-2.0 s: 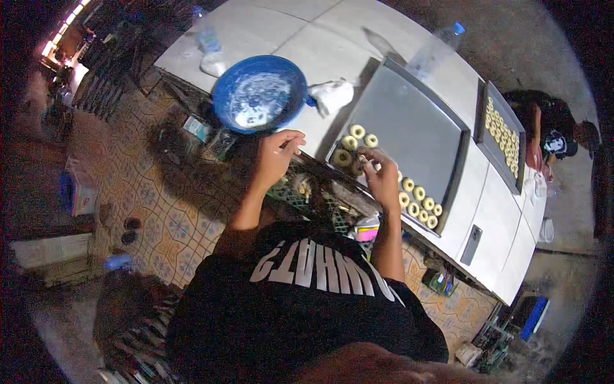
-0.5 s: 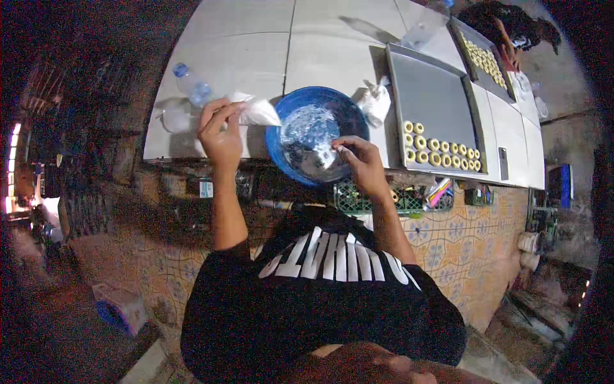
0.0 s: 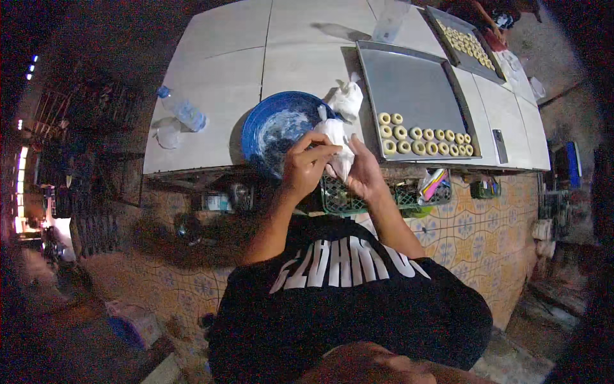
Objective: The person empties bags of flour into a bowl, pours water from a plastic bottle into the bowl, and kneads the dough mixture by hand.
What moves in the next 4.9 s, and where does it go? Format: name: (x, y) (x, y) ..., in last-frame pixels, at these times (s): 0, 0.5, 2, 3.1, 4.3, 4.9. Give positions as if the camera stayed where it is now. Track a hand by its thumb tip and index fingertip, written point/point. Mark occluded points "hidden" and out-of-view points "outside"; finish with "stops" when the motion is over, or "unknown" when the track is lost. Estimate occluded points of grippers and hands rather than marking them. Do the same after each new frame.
white plastic bag of flour: (335, 147) (323, 126) (311, 124) (322, 122) (298, 128) (307, 121)
left hand: (329, 153)/(338, 148) (299, 137)/(301, 121) (295, 124)/(299, 109) (288, 151)/(286, 139) (286, 138)/(286, 125) (297, 132)/(296, 122)
right hand: (357, 133)/(333, 138) (324, 126)/(324, 114) (303, 135)/(314, 116) (323, 130)/(329, 118) (309, 147)/(308, 119) (320, 130)/(323, 116)

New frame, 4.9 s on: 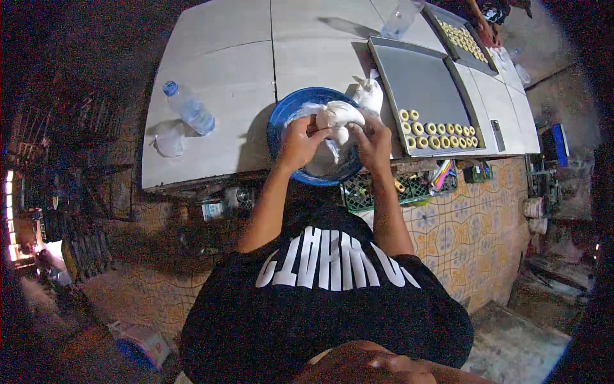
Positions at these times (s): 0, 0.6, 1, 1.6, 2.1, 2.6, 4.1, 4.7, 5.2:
white plastic bag of flour: (338, 120) (323, 123) (329, 119) (330, 119) (331, 123) (334, 113) (344, 127) (345, 120) (336, 125)
left hand: (328, 133)/(326, 121) (314, 134)/(312, 120) (316, 131)/(315, 121) (323, 132)/(320, 122) (319, 125)/(320, 115) (324, 126)/(315, 112) (329, 117)/(328, 113) (335, 108)/(334, 102) (324, 109)/(322, 104)
right hand: (353, 130)/(354, 115) (341, 134)/(342, 119) (348, 128)/(351, 114) (341, 127)/(345, 117) (344, 124)/(338, 113) (348, 133)/(348, 109) (360, 121)/(347, 116) (367, 125)/(362, 113) (356, 123)/(354, 114)

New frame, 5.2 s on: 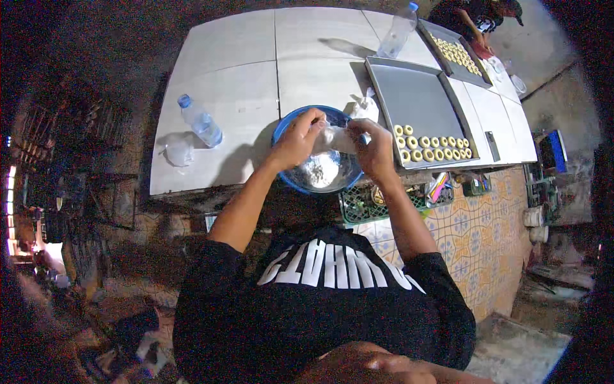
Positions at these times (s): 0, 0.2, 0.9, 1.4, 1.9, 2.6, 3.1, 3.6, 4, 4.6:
white plastic bag of flour: (334, 138) (331, 138) (253, 143) (248, 151) (240, 153) stops
small clear water bottle with blue neck: (201, 123) (201, 123) (201, 123) (201, 123) (203, 115) (252, 96) (357, 143) (356, 122) (349, 111) (342, 108)
left hand: (323, 124)/(322, 120) (320, 127)/(320, 123) (243, 133)/(240, 128) (237, 143)/(236, 141) (213, 124)/(190, 113) (269, 109)/(255, 78) (350, 157)/(363, 125) (317, 157)/(319, 133) (310, 160)/(313, 148) (326, 153)/(328, 142)
right hand: (353, 137)/(350, 128) (353, 135)/(348, 122) (284, 139)/(279, 130) (261, 139)/(264, 137) (269, 139)/(271, 131) (305, 116)/(298, 116) (368, 134)/(358, 128) (358, 114)/(363, 105) (348, 108)/(366, 93) (339, 106)/(358, 87)

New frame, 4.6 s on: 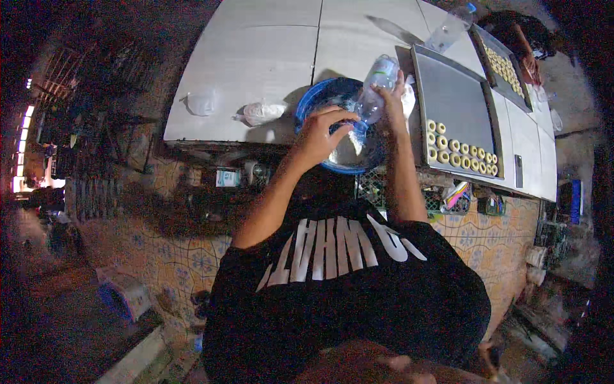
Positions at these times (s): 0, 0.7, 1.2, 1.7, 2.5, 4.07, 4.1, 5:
white plastic bag of flour: (262, 113) (262, 113) (262, 113) (262, 113) (262, 113) (290, 99) (293, 98) (287, 101)
small clear water bottle with blue neck: (378, 88) (379, 85) (376, 84) (344, 88) (257, 72) (265, 67) stops
left hand: (351, 129)/(356, 119) (354, 127)/(357, 118) (351, 110)/(360, 100) (359, 102)/(362, 76) (268, 55)/(262, 46) (280, 91)/(277, 89) (283, 87)/(281, 86) (267, 90)/(265, 90)
right hand: (375, 86)/(399, 72) (377, 87)/(403, 68) (380, 77)/(396, 70) (364, 69)/(348, 71) (316, 83)/(310, 80) (347, 113)/(337, 112) (347, 114)/(337, 113) (314, 115)/(311, 101)

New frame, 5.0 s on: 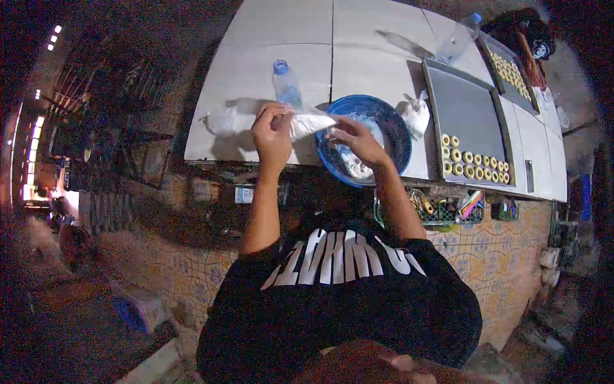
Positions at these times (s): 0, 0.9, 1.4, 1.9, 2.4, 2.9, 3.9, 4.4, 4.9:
white plastic bag of flour: (309, 123) (409, 139) (404, 133) (392, 128) (402, 128) (408, 131) (392, 137) (391, 136) (397, 144)
left hand: (290, 113)/(289, 113) (393, 140)/(395, 130) (390, 132)/(389, 119) (375, 125)/(376, 114) (338, 120)/(337, 108) (322, 129)/(314, 118) (318, 131)/(308, 119) stops
right hand: (334, 135)/(330, 121) (410, 144)/(413, 130) (402, 137)/(414, 122) (393, 130)/(402, 112) (403, 130)/(410, 113) (414, 133)/(420, 123) (397, 142)/(402, 130) (391, 145)/(402, 127) (401, 150)/(409, 135)

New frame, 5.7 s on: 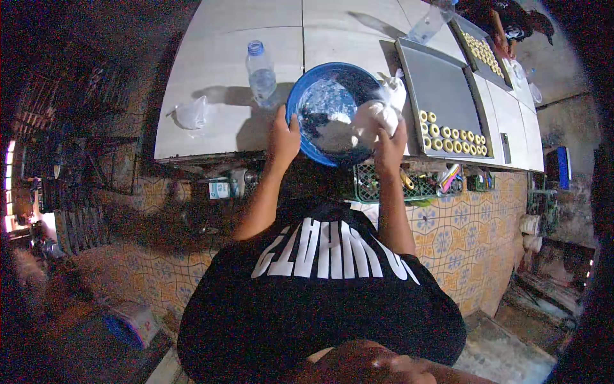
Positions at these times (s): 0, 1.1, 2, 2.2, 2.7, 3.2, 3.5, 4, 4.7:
white plastic bag of flour: (374, 120) (367, 120) (361, 115) (357, 113) (359, 112) (361, 110) (360, 109) stops
left hand: (297, 115)/(285, 106) (296, 111)/(288, 103) (345, 117)/(346, 105) (340, 109)/(340, 98) (349, 119)/(345, 101) (355, 120)/(349, 101) (349, 116)/(344, 96) (349, 118)/(343, 97) (348, 122)/(342, 110)
right hand: (378, 128)/(383, 112) (371, 130)/(379, 114) (364, 125)/(370, 106) (358, 131)/(366, 108) (365, 127)/(365, 116) (369, 122)/(374, 110) (368, 121)/(373, 106) (365, 117)/(368, 104) (372, 110)/(364, 109)

